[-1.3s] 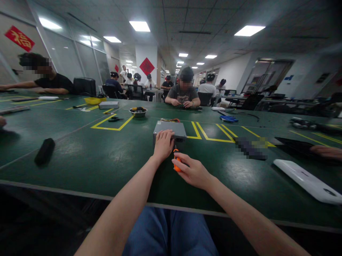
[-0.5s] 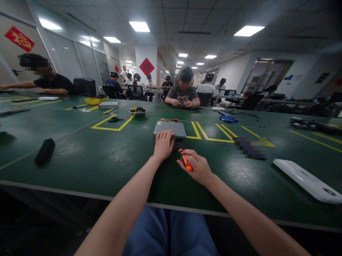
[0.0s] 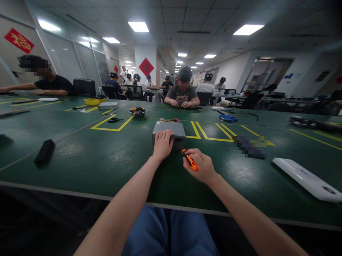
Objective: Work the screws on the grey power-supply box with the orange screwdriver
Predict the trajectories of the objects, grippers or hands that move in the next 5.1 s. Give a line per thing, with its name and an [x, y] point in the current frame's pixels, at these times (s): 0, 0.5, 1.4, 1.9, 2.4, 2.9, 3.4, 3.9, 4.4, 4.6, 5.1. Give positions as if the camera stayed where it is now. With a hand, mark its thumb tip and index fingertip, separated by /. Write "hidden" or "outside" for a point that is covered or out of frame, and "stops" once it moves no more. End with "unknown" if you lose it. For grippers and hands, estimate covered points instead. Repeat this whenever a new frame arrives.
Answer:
right hand: [185, 159]/[188, 161] [190, 158]/[191, 160] [184, 162]/[184, 159] [184, 169]/[186, 160] [184, 169]/[184, 161] [186, 169]/[185, 161] [187, 166]/[185, 161] [184, 168]/[184, 159] [187, 165]/[184, 158] [187, 162]/[190, 161] [188, 162]/[185, 155]

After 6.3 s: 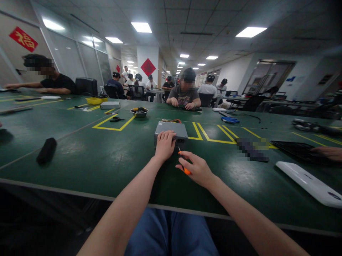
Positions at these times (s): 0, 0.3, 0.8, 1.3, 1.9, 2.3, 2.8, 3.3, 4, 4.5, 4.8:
right hand: [180, 167]/[179, 162] [177, 174]/[175, 162] [179, 175]/[175, 165] [178, 176]/[174, 166] [178, 177]/[173, 165] [177, 177]/[176, 168] [179, 174]/[178, 167] [180, 173]/[180, 166] [179, 175]/[175, 165] [179, 173]/[176, 165] [182, 171]/[179, 164]

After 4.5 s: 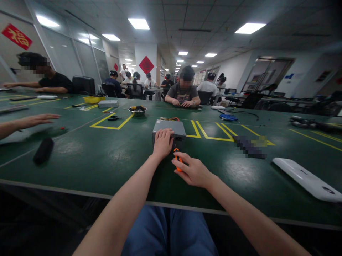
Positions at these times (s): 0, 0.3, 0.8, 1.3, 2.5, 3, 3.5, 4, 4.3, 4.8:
orange and black screwdriver: [177, 159] [180, 159] [180, 159] [185, 157] [188, 156] [192, 158] [190, 156] stops
right hand: [177, 171]/[173, 163] [179, 168]/[176, 162] [179, 165]/[175, 160] [183, 159]/[186, 160] [186, 168]/[183, 155] [188, 162]/[185, 158] [188, 166]/[186, 156] [185, 170]/[185, 164] [188, 168]/[183, 159] [187, 169]/[183, 159]

